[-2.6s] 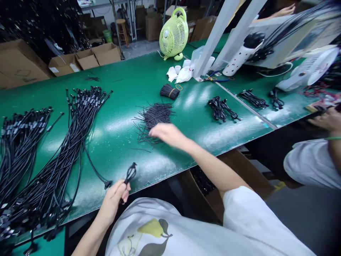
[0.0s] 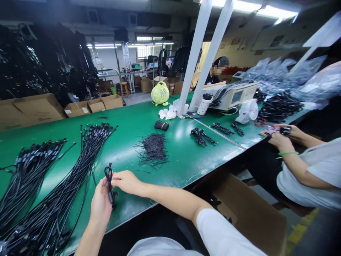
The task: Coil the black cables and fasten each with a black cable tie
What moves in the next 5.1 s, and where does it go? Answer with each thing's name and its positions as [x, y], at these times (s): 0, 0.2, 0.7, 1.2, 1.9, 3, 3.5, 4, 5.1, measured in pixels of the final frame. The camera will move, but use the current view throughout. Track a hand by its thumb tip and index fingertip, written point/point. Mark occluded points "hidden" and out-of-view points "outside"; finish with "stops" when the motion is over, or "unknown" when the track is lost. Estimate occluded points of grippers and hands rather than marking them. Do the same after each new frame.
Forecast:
black cable: [110, 185] [119, 180] [119, 182] [119, 188] [133, 185] [186, 142] hidden hidden hidden
black cable tie: [112, 182] [120, 182] [122, 185] [126, 190] [133, 188] hidden hidden hidden hidden
left hand: [105, 180]/[111, 176] [115, 186]/[119, 193] [118, 189]/[120, 190] [124, 190]/[125, 186] [134, 184]/[136, 187] [104, 203]/[101, 194] [84, 222]/[74, 211] [55, 193]/[56, 186] outside/[0, 238]
right hand: [113, 183]/[114, 189] [120, 178]/[121, 183] [125, 183]/[127, 187] [127, 184]/[131, 189] [131, 173]/[131, 171] [188, 144]/[188, 140] unknown

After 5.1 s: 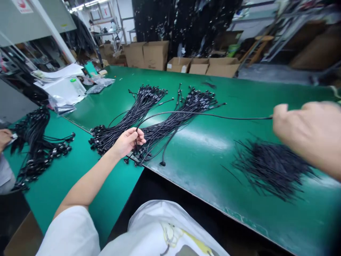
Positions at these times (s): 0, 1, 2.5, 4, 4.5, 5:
black cable: [186, 112] [194, 152] [206, 171] [212, 200] [227, 193] [223, 186]
left hand: [141, 132]/[142, 135] [175, 151]/[178, 157] [201, 169]/[200, 174] [216, 200]/[208, 208] [224, 196]/[215, 202] [221, 191]/[215, 197]
right hand: [258, 130]/[254, 134] [273, 162]/[257, 159] [216, 166]/[207, 168] [215, 206]/[216, 204] [285, 199]/[267, 190] [310, 183]/[303, 180]

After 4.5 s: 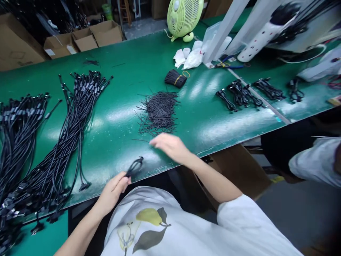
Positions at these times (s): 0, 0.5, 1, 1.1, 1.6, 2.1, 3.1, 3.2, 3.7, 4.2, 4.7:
black cable: [133, 169] [129, 166] [127, 168] [133, 163] [119, 170] [122, 168] [112, 173] [112, 174] [118, 177] [114, 164] [132, 165]
black cable tie: hidden [170, 113] [154, 143] [137, 168] [116, 176] [115, 174] [114, 171] [113, 173] [118, 175] [126, 170] [132, 165]
left hand: [129, 177]/[130, 185] [127, 173]/[130, 179] [127, 174]/[132, 170] [129, 173]/[133, 164] [117, 179]/[126, 173] [121, 177]/[126, 164] [102, 164]/[122, 168] [103, 163]/[122, 166] [112, 172]/[131, 174] [118, 167]/[122, 166] [132, 169]/[129, 166]
right hand: [156, 144]/[151, 143] [172, 113]/[171, 113] [160, 143]/[159, 144] [143, 165]/[143, 169] [125, 181]/[129, 184] [120, 185]/[120, 183] [119, 168]/[121, 169] [118, 174]/[121, 174] [122, 176]/[126, 179] [131, 174]/[132, 173] [140, 165]/[138, 159]

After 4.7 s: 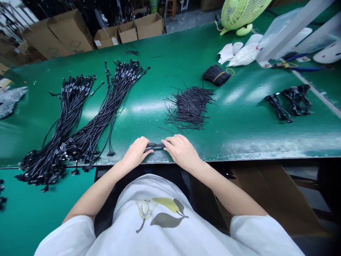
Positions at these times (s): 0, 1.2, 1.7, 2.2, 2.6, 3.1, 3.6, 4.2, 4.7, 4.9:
black cable: [155, 146] [172, 148] [235, 109] hidden hidden hidden hidden hidden hidden hidden
black cable: hidden hidden hidden hidden [81, 150] [63, 131] [108, 153] [98, 128] [92, 139] [87, 128]
left hand: [154, 150]/[152, 147] [171, 155]/[174, 143] [119, 147]/[119, 139] [89, 134]/[91, 135] [71, 171]/[80, 163] [47, 183]/[56, 187] [102, 159]/[111, 158] [75, 141]/[85, 136] [66, 158]/[79, 150] [61, 149]/[72, 137]
right hand: [163, 148]/[162, 142] [164, 152]/[166, 149] [238, 107]/[229, 110] [187, 114]/[179, 111] [93, 119]/[91, 121] [71, 88]/[83, 83] [109, 154]/[118, 150] [149, 126]/[145, 123] [152, 124]/[148, 123] [149, 132]/[146, 130]

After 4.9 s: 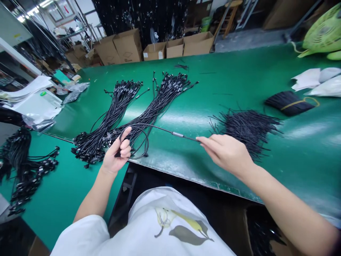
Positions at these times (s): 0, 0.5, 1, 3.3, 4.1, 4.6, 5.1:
black cable: [144, 126] [174, 153] [172, 151] [203, 168] [198, 168] [201, 164] [192, 152]
left hand: [121, 138]/[129, 130] [170, 157]/[170, 164] [170, 152]/[173, 155] [196, 168]/[190, 178] [199, 168]/[191, 174] [196, 163]/[191, 170] [193, 155]/[190, 161]
right hand: [202, 147]/[197, 143] [174, 150]/[175, 144] [179, 144]/[172, 146] [205, 175]/[196, 165] [203, 171]/[202, 171] [223, 151]/[217, 149] [268, 135]/[263, 134]

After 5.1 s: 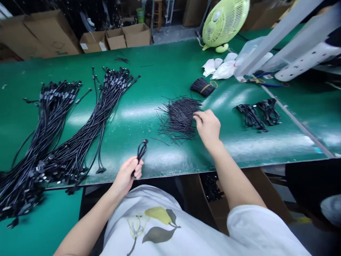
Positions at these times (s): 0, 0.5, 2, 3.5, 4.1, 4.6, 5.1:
black cable: [140, 154] [137, 156] [117, 152] [159, 154] hidden hidden hidden
black cable tie: [193, 114] [134, 159] [118, 157] hidden hidden hidden hidden
left hand: [139, 159]/[141, 163] [135, 163]/[139, 164] [109, 153]/[127, 149] [163, 165]/[162, 157] [141, 171]/[146, 168] [71, 144]/[72, 143] [83, 151]/[87, 144]
right hand: [192, 118]/[190, 118] [143, 166]/[141, 164] [120, 159]/[124, 161] [161, 161]/[158, 158] unknown

